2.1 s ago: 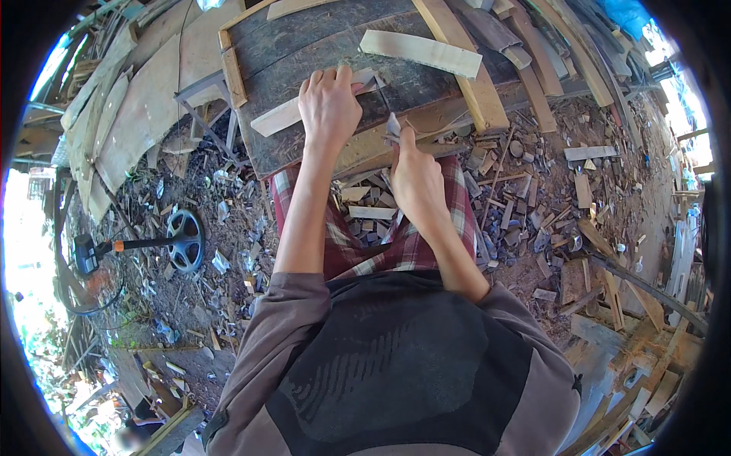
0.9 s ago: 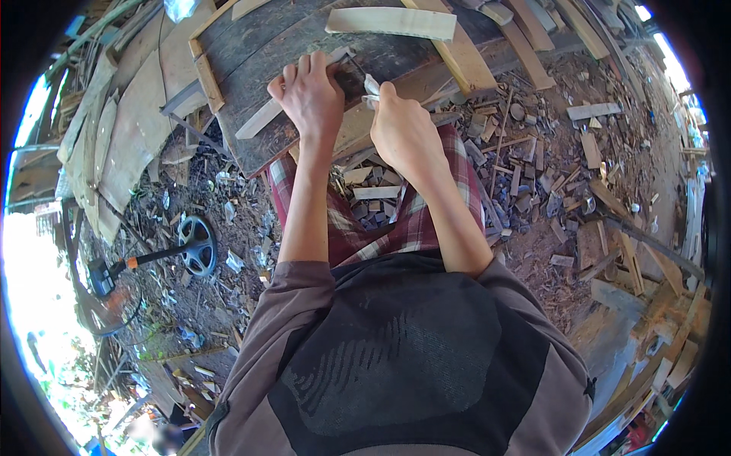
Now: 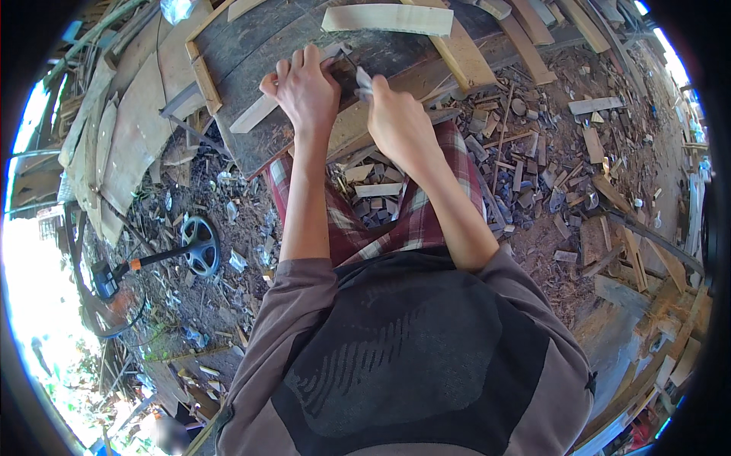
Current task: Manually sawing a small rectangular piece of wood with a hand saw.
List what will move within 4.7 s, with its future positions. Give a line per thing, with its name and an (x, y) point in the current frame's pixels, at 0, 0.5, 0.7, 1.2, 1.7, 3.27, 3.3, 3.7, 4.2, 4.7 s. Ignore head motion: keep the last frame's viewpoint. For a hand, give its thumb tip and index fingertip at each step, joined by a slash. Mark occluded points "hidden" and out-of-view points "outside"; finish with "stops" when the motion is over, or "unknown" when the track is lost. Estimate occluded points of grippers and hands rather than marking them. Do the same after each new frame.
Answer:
hand saw with wrapped handle: (355, 66) (376, 92) (356, 65) (360, 64) (372, 77) (359, 72) (360, 74) (362, 60) (374, 92) (363, 81)
right hand: (380, 104)/(383, 100) (398, 135)/(403, 128) (383, 106)/(384, 97) (385, 106)/(387, 97) (397, 120)/(403, 117) (378, 106)/(380, 95) (380, 110)/(382, 99) (377, 96)/(382, 89) (405, 141)/(401, 119) (388, 121)/(384, 102)

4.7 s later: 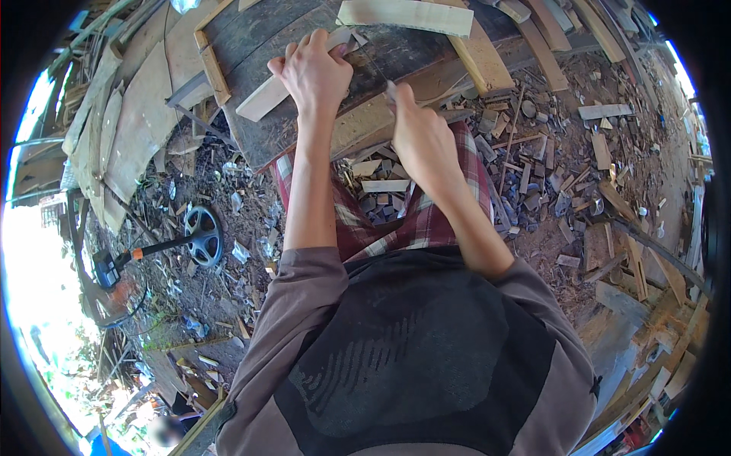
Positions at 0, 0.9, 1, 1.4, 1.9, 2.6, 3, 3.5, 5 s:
hand saw with wrapped handle: (383, 75) (386, 59) (380, 56) (395, 90) (390, 74) (400, 85) (399, 86) (388, 78) (469, 69)
small pale rectangular wood strip: (291, 76) (307, 78) (302, 78) (292, 79) (297, 75) (305, 80) (307, 74) (303, 69) (287, 76)
left hand: (333, 52)/(329, 44) (343, 57)/(344, 45) (339, 55)/(338, 46) (339, 51)/(333, 42) (339, 49)/(333, 36) (337, 63)/(342, 43) (340, 61)/(325, 32) (334, 57)/(326, 32) (327, 54)/(319, 40)
right hand: (406, 118)/(403, 98) (404, 91)/(406, 84) (399, 89)/(401, 80) (424, 137)/(421, 120) (414, 124)/(416, 113) (421, 133)/(435, 139) (415, 132)/(431, 137) (410, 127)/(428, 132) (475, 118)/(485, 128)

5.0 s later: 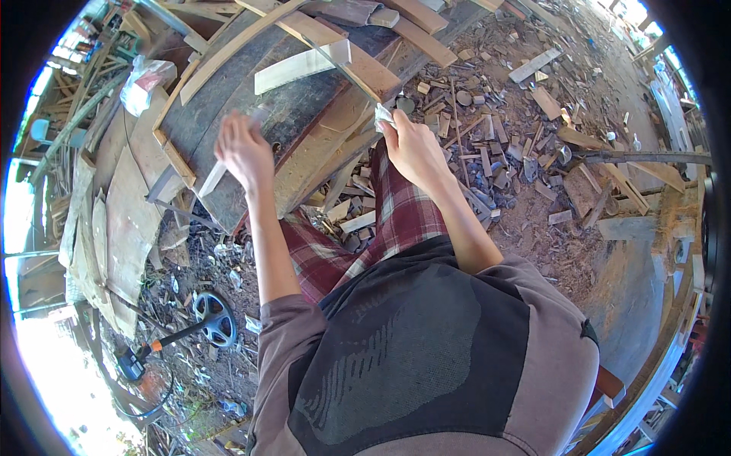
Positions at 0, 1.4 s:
hand saw with wrapped handle: (361, 89) (304, 128)
right hand: (382, 126)/(396, 130) (333, 159)/(345, 156)

